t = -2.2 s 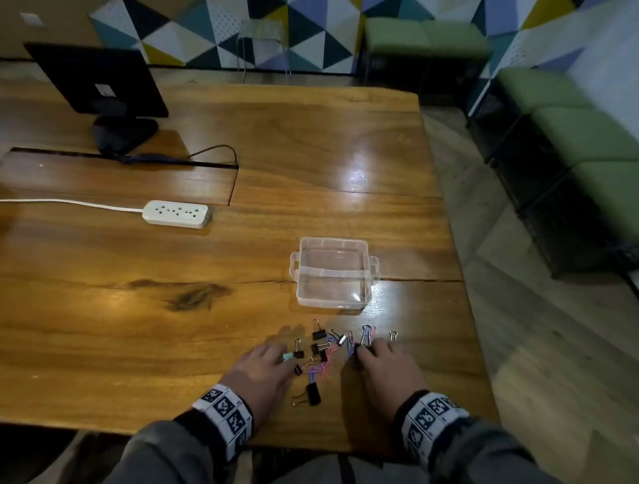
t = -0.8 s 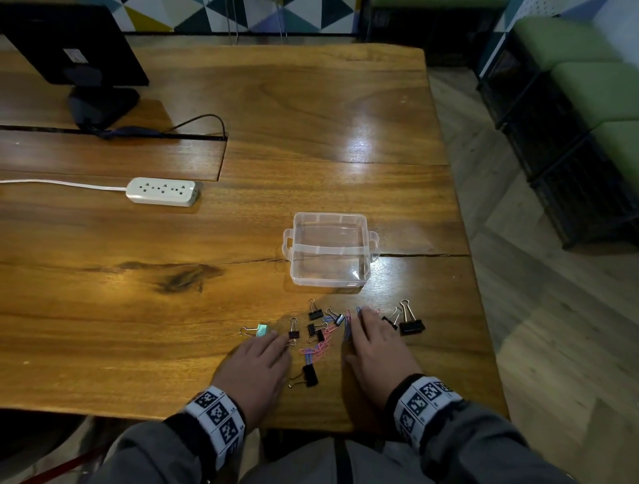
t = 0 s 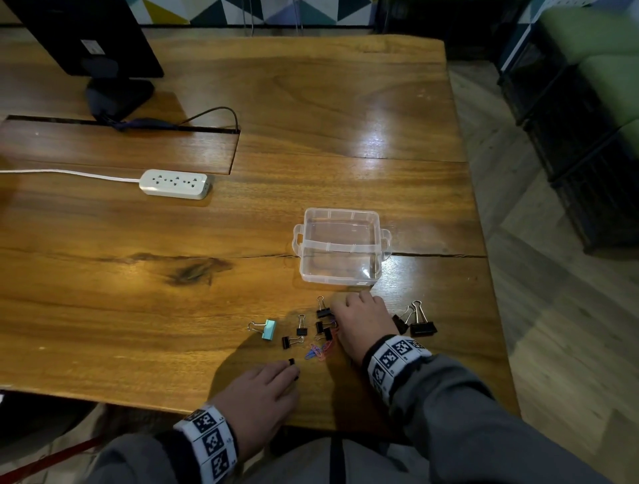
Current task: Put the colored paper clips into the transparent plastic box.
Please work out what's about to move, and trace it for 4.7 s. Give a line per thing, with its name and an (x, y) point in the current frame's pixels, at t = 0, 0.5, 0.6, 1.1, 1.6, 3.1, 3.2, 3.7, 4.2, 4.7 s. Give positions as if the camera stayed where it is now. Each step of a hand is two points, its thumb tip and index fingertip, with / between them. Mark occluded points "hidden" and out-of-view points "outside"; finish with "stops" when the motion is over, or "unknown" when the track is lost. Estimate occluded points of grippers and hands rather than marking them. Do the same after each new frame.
small black binder clip: (319, 326) (319, 326) (321, 321) (308, 313) stops
bunch of colored paper clips: (321, 349) (336, 330) (334, 332) (324, 342) (315, 351) hidden (340, 338) (325, 262) (336, 267) (336, 267)
left hand: (281, 422)/(289, 397) (336, 380)/(341, 342) (332, 375)/(334, 340) (328, 352)/(323, 318) (313, 344)/(305, 307) (326, 349)/(337, 340) (325, 344)/(336, 347) (318, 263)/(319, 263) (315, 354)/(321, 342) (303, 397)/(321, 362)
right hand: (342, 326)/(334, 305) (364, 338)/(359, 333) (348, 353)/(342, 334) (343, 368)/(334, 325) (338, 368)/(328, 324) (348, 346)/(341, 337) (349, 343)/(342, 338) (360, 263)/(360, 265) (382, 349)/(368, 335) (351, 367)/(330, 327)

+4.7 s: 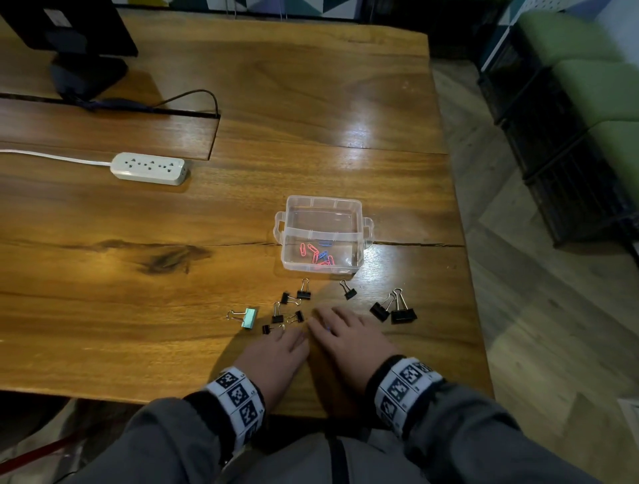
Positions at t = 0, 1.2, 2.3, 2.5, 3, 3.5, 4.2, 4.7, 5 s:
blue paper clip: hidden hidden (343, 337) (343, 337) (343, 337) (343, 337) (350, 304) (356, 278) hidden
left hand: (283, 386)/(302, 350) (309, 348)/(319, 341) (327, 343)/(327, 331) (328, 339)/(331, 333) (322, 346)/(333, 333) (321, 336)/(330, 337) (325, 342)/(327, 350) (298, 261)/(310, 262) (267, 222)/(276, 223)
right hand: (332, 354)/(311, 315) (347, 336)/(340, 334) (350, 347)/(356, 344) (356, 346)/(353, 343) (354, 350)/(348, 349) (373, 344)/(369, 336) (347, 340)/(343, 344) (351, 262)/(349, 262) (349, 239)/(348, 240)

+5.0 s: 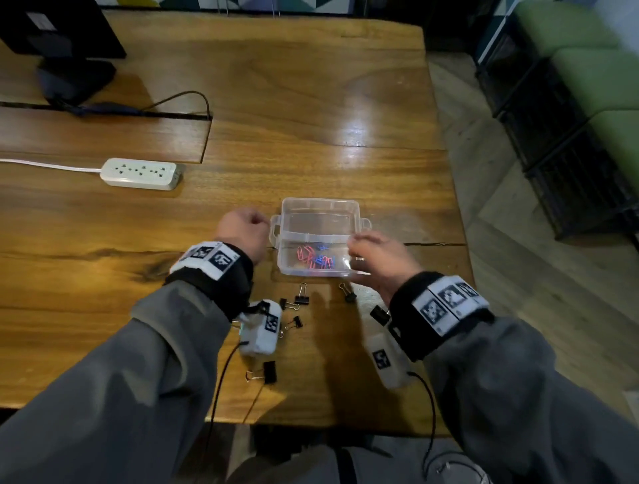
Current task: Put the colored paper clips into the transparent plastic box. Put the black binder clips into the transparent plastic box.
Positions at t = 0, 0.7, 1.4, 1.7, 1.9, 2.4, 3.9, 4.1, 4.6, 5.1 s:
large black binder clip: (405, 318) (406, 318) (391, 305) (417, 306) (412, 299) hidden (367, 240) (341, 217) (319, 211) (319, 211)
medium black binder clip: (379, 315) (379, 315) (379, 315) (379, 315) (379, 315) (367, 307) (359, 233) (331, 210) (305, 208) (305, 208)
left hand: (262, 227)/(271, 227) (259, 238)/(259, 231) (259, 283)/(258, 280) (256, 338)/(258, 314) (256, 325)/(253, 316) (276, 397)/(277, 360) (281, 342)/(270, 334) (280, 358)/(272, 333) (276, 280)/(267, 274) (325, 209)/(317, 190)
right hand: (346, 243)/(345, 244) (401, 321)/(409, 303) (384, 308)/(386, 295) (417, 288)/(411, 279) (411, 277)/(397, 276) (362, 312)/(362, 301) (349, 226)/(349, 225) (328, 190)/(331, 195) (314, 300)/(311, 300) (323, 318)/(321, 315)

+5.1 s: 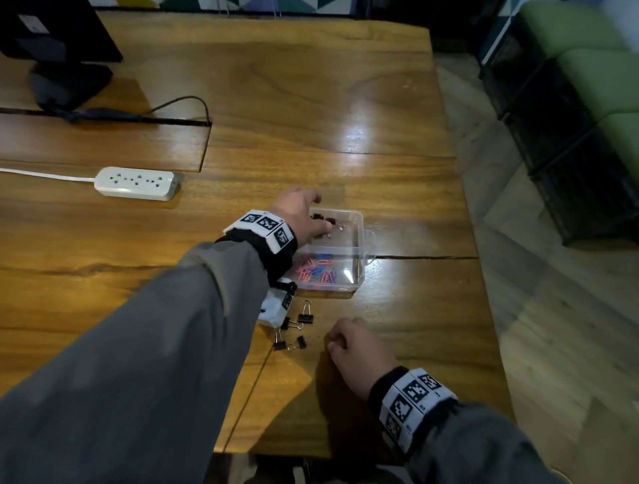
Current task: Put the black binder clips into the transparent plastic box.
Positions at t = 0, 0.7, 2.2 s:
small black binder clip: (306, 317) hidden (339, 233)
small black binder clip: (287, 323) (287, 323) (313, 235)
left hand: (331, 223)/(322, 202) (287, 332)/(281, 322) (315, 220)/(306, 217)
right hand: (329, 339)/(326, 337) (302, 307)/(309, 300) (331, 220)/(329, 221)

